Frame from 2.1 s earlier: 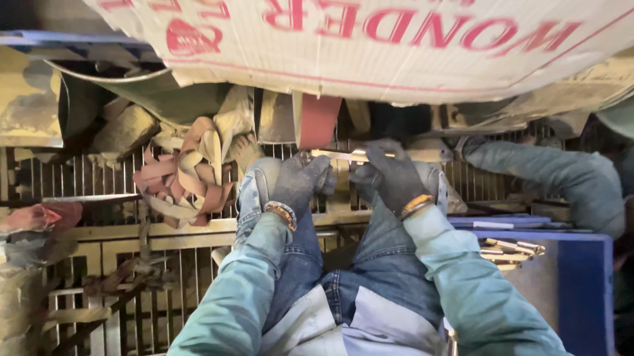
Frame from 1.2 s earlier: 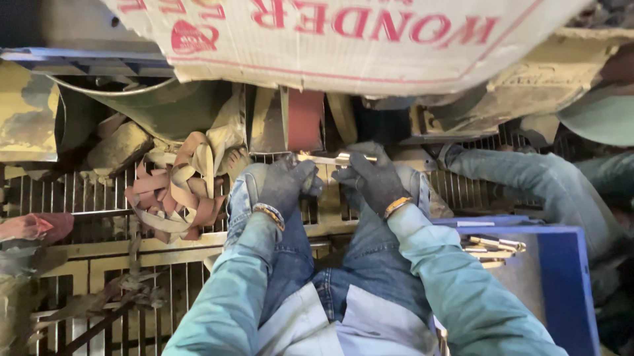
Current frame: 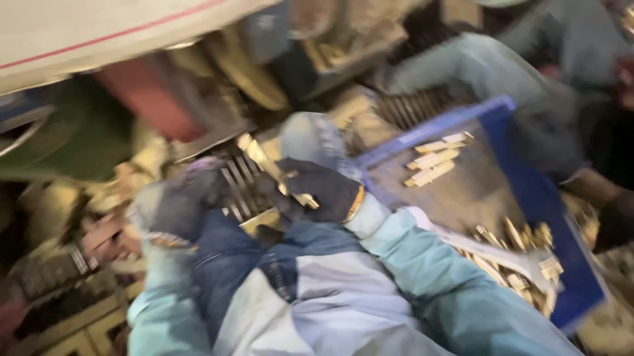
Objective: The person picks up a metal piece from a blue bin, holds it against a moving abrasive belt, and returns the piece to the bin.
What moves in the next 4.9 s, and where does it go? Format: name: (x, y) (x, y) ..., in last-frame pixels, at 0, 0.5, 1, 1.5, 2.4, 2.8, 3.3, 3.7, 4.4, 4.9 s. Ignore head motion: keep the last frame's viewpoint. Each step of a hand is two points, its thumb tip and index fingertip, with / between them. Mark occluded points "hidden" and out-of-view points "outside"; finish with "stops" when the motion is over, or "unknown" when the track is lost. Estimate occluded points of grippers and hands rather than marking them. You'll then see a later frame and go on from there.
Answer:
brass lever handle: (275, 171) (422, 150) (438, 140) (429, 158) (429, 158) (429, 158) (429, 158) (429, 158) hidden hidden
large steel open-ended wrench: (487, 250) (487, 250) (487, 250) (473, 234) (473, 228) (480, 221) stops
brass lever handle: hidden hidden hidden hidden hidden hidden hidden (413, 225) (251, 133) (205, 139)
left hand: (207, 172)/(224, 159) (214, 170)/(218, 169) (213, 176)/(213, 170) (213, 175)/(215, 170) (215, 176)/(219, 172) (218, 175)/(221, 171) (219, 175)/(223, 170) (218, 173)/(223, 168) (208, 172)/(215, 173) (180, 161)/(185, 152)
right hand: (291, 186)/(269, 184) (398, 152)/(398, 147) (446, 148)/(444, 141) (407, 218)/(406, 208) (404, 198)/(411, 186) (427, 165)/(445, 163) (402, 220)/(411, 213) (407, 207)/(406, 200) (268, 97)/(257, 98) (224, 138)/(229, 118)

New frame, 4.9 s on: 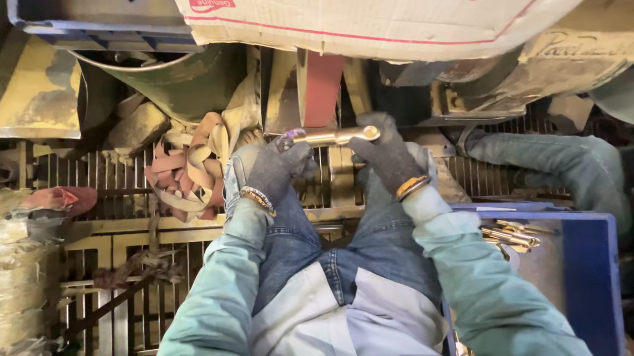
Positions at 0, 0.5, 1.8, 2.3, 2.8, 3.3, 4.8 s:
brass lever handle: (335, 136) (333, 137) (325, 137) (327, 132) (319, 137) (333, 135) (328, 128)
left hand: (306, 146)/(309, 139) (305, 145)/(310, 146) (298, 143)/(303, 145) (296, 132)/(301, 139) (291, 136)/(294, 137) (300, 141)/(303, 134) (320, 155)/(317, 161)
right hand: (354, 144)/(362, 126) (354, 143)/(356, 127) (349, 140)/(343, 131) (350, 124)/(347, 127) (340, 142)/(338, 145) (352, 131)/(355, 116) (341, 108)/(335, 103)

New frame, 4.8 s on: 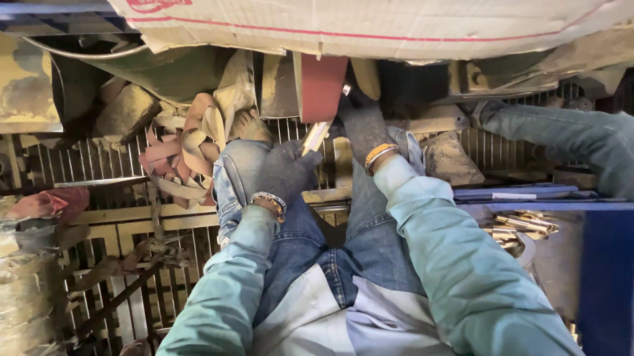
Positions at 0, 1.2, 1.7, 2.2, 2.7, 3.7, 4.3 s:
brass lever handle: (325, 123) (395, 154) (346, 191) (352, 148) (339, 146) (320, 136) (333, 129)
left hand: (316, 154)/(314, 160) (330, 186)/(327, 157) (327, 163)/(326, 168) (312, 174)/(317, 160) (303, 152)/(311, 143) (301, 140)/(303, 154) (297, 145)/(299, 140)
right hand: (338, 100)/(332, 93) (412, 135)/(376, 139) (339, 182)/(339, 192) (369, 154)/(363, 136) (352, 151)/(344, 141) (342, 142)/(334, 136) (348, 138)/(343, 118)

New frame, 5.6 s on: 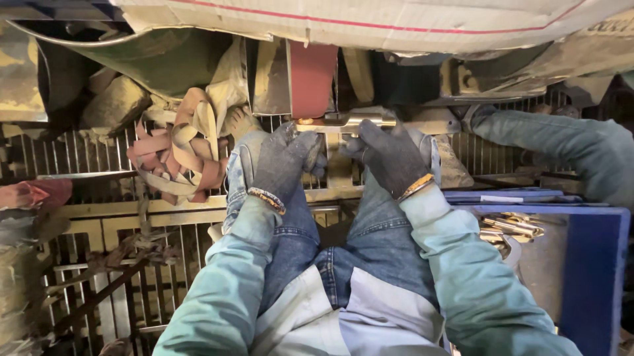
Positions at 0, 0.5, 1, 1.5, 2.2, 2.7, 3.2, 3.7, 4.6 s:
brass lever handle: (344, 124) (351, 126) (438, 144) (497, 239) hidden hidden hidden hidden hidden
left hand: (311, 135)/(318, 132) (324, 129)/(324, 136) (333, 143)/(332, 150) (343, 152)/(338, 166) (342, 169)/(347, 160) (373, 151)/(405, 166) (333, 174)/(343, 156) (316, 156)/(323, 154) (353, 191)/(358, 183)
right hand: (355, 134)/(350, 130) (375, 124)/(364, 125) (485, 152)/(454, 143) (536, 235)/(530, 229) (532, 222)/(519, 197) (443, 289)/(363, 238) (465, 228)/(455, 205) (514, 272)/(519, 264) (395, 242)/(382, 197)

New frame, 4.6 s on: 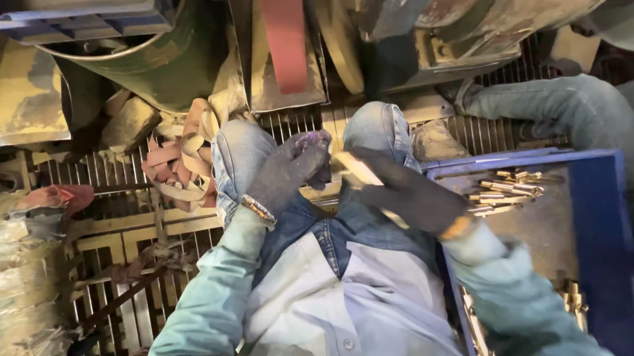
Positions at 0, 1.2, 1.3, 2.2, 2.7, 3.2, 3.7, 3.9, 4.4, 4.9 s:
brass lever handle: (369, 184) (302, 103) (303, 101) (298, 97) (298, 99) (297, 100) (313, 90) (310, 89) (309, 92) (315, 93)
left hand: (320, 146)/(329, 143) (279, 105)/(286, 108) (278, 106)/(285, 110) (274, 97)/(282, 111) (273, 105)/(282, 111) (267, 95)/(277, 104) (298, 125)/(298, 127) (302, 123)/(302, 131) (301, 119)/(300, 131) (300, 123)/(299, 119)
right hand: (366, 195)/(354, 157) (327, 117)/(324, 101) (334, 120)/(326, 95) (330, 111)/(318, 86) (324, 97)/(323, 94) (321, 99)/(316, 95) (324, 69)/(321, 66) (319, 62)/(315, 68) (319, 63)/(312, 68) (329, 67)/(323, 67)

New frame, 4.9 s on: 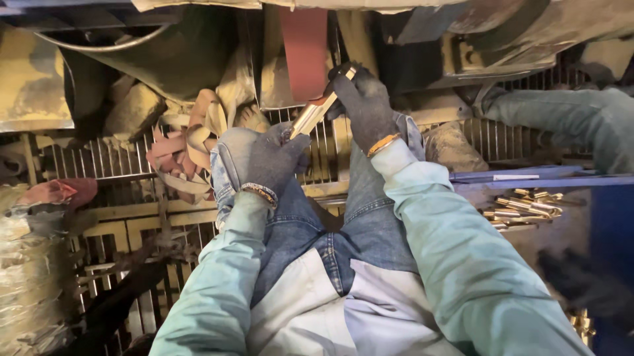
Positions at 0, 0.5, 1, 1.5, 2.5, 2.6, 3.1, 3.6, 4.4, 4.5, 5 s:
brass lever handle: (322, 106) (325, 121) (322, 106) (314, 101) (327, 117) (327, 118) (347, 125) (338, 161) (323, 115) (323, 113) (314, 106)
left hand: (305, 138)/(303, 132) (300, 144)/(298, 123) (304, 138)/(306, 135) (307, 131)/(307, 144) (305, 149)/(303, 133) (306, 149)/(303, 138) (326, 174)/(330, 157) (307, 125)/(318, 132) (289, 125)/(297, 115) (292, 135)/(294, 112) (289, 115)/(293, 123)
right hand: (338, 80)/(330, 79) (349, 127)/(342, 102) (335, 86)/(329, 83) (324, 73)/(319, 71) (355, 113)/(340, 99) (355, 115)/(341, 99) (352, 119)/(343, 113) (325, 146)/(318, 116) (339, 120)/(336, 101) (340, 114)/(335, 98) (333, 109)/(327, 104)

